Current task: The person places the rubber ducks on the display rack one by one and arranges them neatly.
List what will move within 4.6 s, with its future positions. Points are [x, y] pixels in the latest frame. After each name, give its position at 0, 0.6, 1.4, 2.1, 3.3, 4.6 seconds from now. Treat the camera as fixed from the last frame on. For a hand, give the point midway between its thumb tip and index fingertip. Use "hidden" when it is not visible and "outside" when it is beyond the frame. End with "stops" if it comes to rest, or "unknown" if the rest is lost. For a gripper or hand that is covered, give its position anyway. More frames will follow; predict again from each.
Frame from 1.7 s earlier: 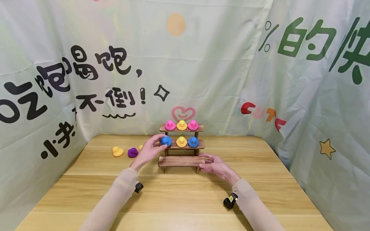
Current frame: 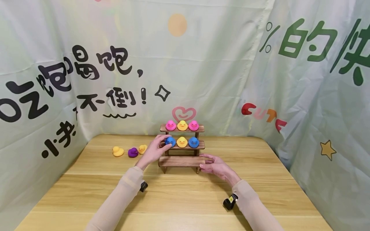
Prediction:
left hand: [174, 141] [174, 141] [168, 139] [153, 138] [145, 149] [147, 147]

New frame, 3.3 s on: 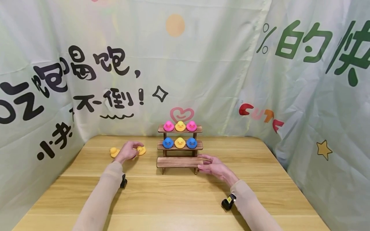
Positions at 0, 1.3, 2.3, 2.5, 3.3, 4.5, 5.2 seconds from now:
yellow rubber duck: [141, 151] [142, 148] [149, 148] [150, 149] [154, 154] [164, 158] [176, 161]
left hand: [143, 150] [145, 148] [153, 148] [154, 149] [158, 156] [168, 159] [180, 161]

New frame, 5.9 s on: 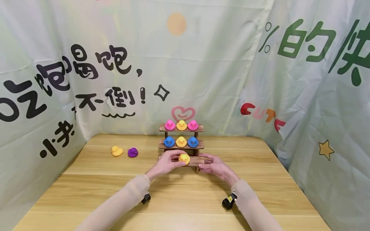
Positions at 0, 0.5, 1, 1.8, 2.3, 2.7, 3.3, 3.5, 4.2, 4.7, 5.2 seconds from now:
yellow rubber duck: [184, 158] [189, 158] [192, 159] stops
left hand: [189, 160] [195, 160] [197, 160] [198, 160] [198, 161] [198, 161] [196, 161] [194, 161] [180, 156] [167, 154] [153, 149]

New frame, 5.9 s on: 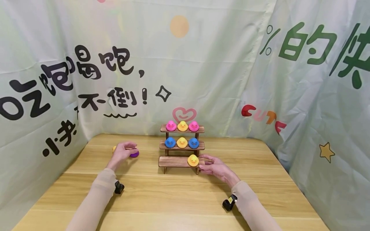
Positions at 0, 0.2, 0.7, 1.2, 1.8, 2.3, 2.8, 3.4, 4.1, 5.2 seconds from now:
purple rubber duck: [135, 154] [135, 154] [136, 154] [138, 154] [138, 154] [139, 154] [143, 152] [148, 152] [155, 155] [167, 159]
left hand: [139, 148] [139, 148] [141, 152] [141, 154] [141, 156] [143, 155] [147, 154] [152, 154] [159, 157] [172, 160]

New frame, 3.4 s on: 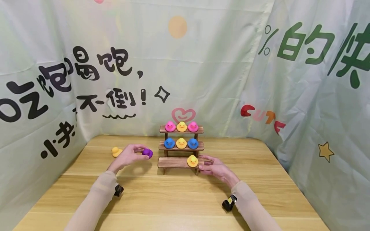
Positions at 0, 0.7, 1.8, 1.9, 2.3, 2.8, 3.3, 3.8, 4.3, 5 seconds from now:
purple rubber duck: [147, 153] [154, 156] [167, 160] [168, 161] [173, 160] [178, 160] [180, 160] stops
left hand: [151, 155] [158, 157] [171, 161] [172, 161] [178, 161] [182, 160] stops

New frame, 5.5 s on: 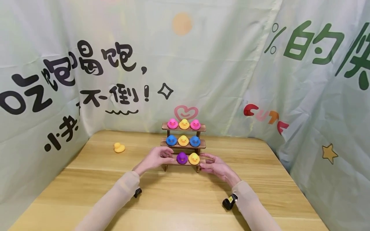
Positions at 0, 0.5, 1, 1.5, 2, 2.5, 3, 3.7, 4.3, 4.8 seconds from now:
yellow rubber duck: [119, 148] [119, 148] [119, 148] [119, 148] [119, 148] [119, 148] [121, 149] [125, 152] [127, 153] [130, 153]
left hand: [177, 158] [162, 153] [148, 144] [137, 141] [127, 141] [121, 142] [122, 145] [127, 152] [128, 154] [132, 155]

